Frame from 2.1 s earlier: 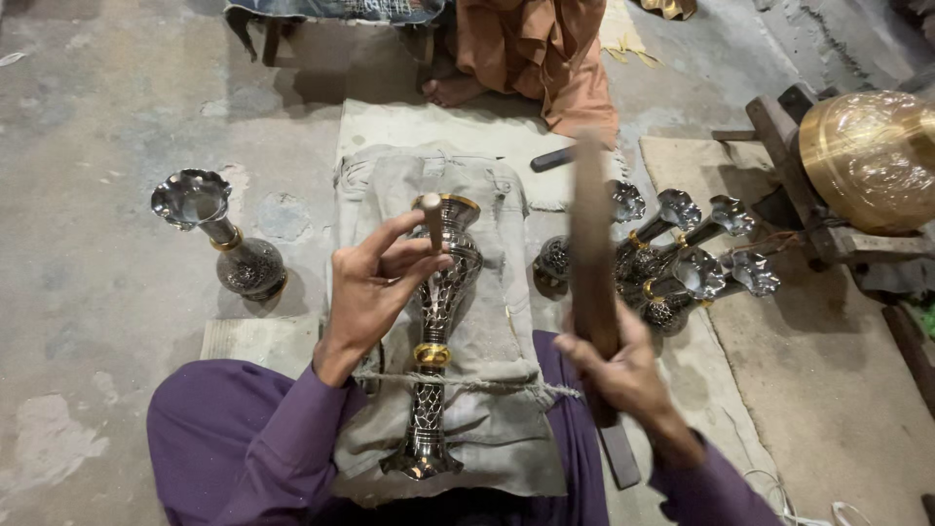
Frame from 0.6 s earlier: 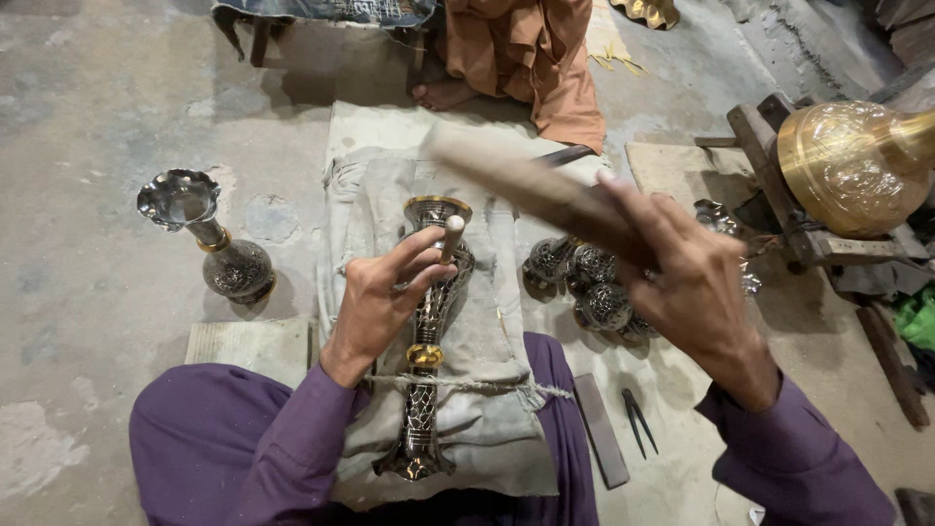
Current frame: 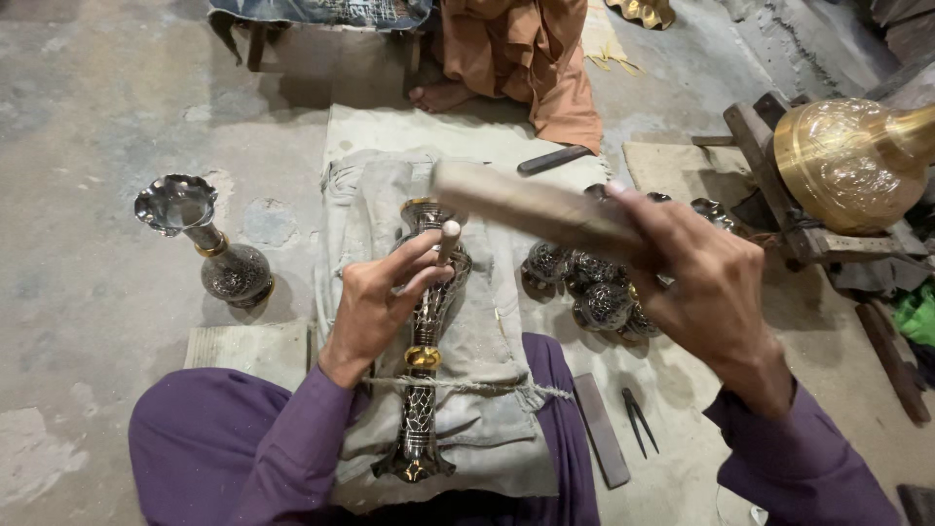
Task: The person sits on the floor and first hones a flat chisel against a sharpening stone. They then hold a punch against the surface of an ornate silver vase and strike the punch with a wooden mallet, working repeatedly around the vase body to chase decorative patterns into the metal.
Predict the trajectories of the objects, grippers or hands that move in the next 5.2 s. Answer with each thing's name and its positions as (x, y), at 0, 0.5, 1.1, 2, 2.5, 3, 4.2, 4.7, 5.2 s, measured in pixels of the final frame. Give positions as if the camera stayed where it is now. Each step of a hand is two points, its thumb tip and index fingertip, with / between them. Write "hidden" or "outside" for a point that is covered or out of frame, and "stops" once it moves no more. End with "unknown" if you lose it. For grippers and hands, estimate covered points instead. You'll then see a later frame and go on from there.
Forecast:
flat wooden mallet: (567, 218) (566, 211) (605, 190) (568, 235) (598, 207) (611, 203) (578, 223) (572, 224) (575, 175)
right hand: (616, 243)/(611, 188) (616, 240)/(610, 192) (616, 238)/(606, 189) (623, 248)/(616, 193) (635, 249)/(628, 188) (628, 249)/(622, 194) (645, 237)/(629, 194) (656, 246)/(618, 193) (628, 228)/(610, 167)

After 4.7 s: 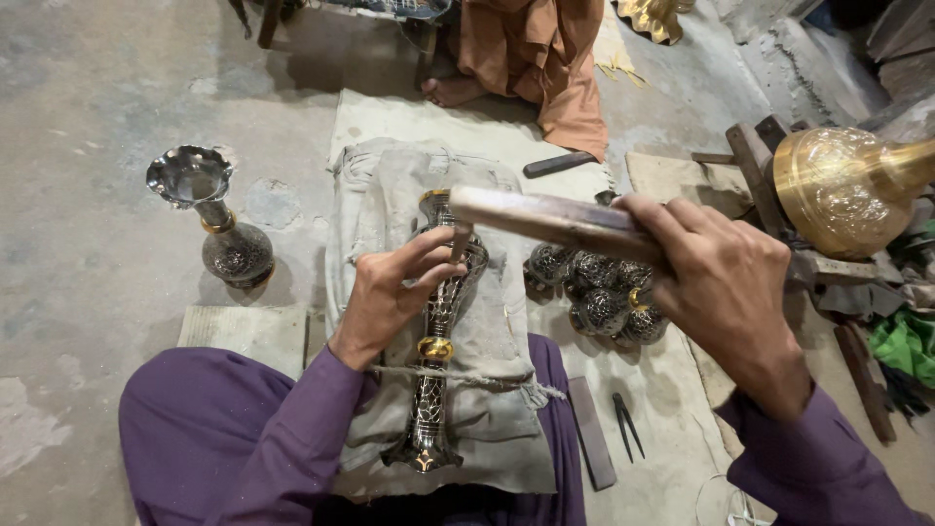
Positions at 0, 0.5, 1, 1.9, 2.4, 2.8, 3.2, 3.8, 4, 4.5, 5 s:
flat wooden mallet: (584, 228) (594, 179) (574, 206) (589, 197) (570, 246) (571, 258) (559, 262) (622, 231) (601, 246) (611, 241) (586, 258)
metal chasing punch: (460, 245) (456, 245) (454, 248) (452, 252) (450, 259) (433, 224) (469, 245) (477, 254) (479, 253) stops
left hand: (452, 269)/(452, 227) (451, 269)/(451, 226) (450, 271)/(450, 228) (444, 273)/(447, 231) (437, 274)/(441, 243) (435, 259)/(434, 210) (451, 268)/(468, 227) (454, 274)/(471, 238) (453, 274)/(472, 237) (458, 274)/(479, 234) (460, 273)/(483, 231)
right hand: (665, 255)/(634, 200) (641, 235)/(631, 174) (626, 228)/(615, 176) (633, 242)/(622, 186) (633, 258)/(620, 213) (622, 293)/(604, 235) (587, 308)/(583, 242) (622, 283)/(639, 221) (619, 284)/(626, 222) (630, 285)/(642, 222) (627, 286)/(633, 231)

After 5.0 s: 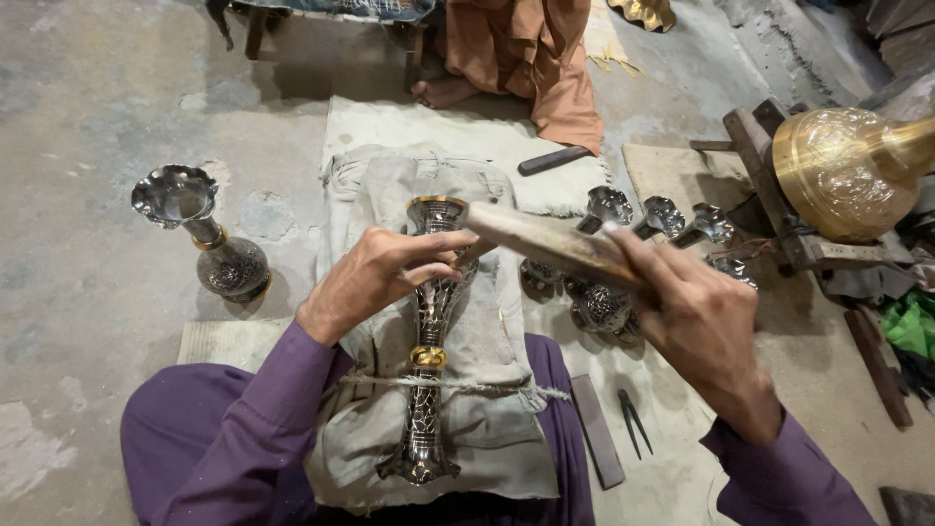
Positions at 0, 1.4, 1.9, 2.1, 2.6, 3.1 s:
flat wooden mallet: (581, 256) (600, 281) (571, 282) (589, 221) (564, 216) (548, 211)
metal chasing punch: (475, 251) (465, 245) (461, 230) stops
left hand: (454, 278)/(474, 234) (450, 266)/(475, 228) (442, 260)/(456, 215) stops
right hand: (624, 283)/(627, 227) (625, 316)/(620, 262) (605, 318)/(588, 248) (625, 283)/(629, 211) (623, 262)/(618, 195) (623, 252)/(609, 188)

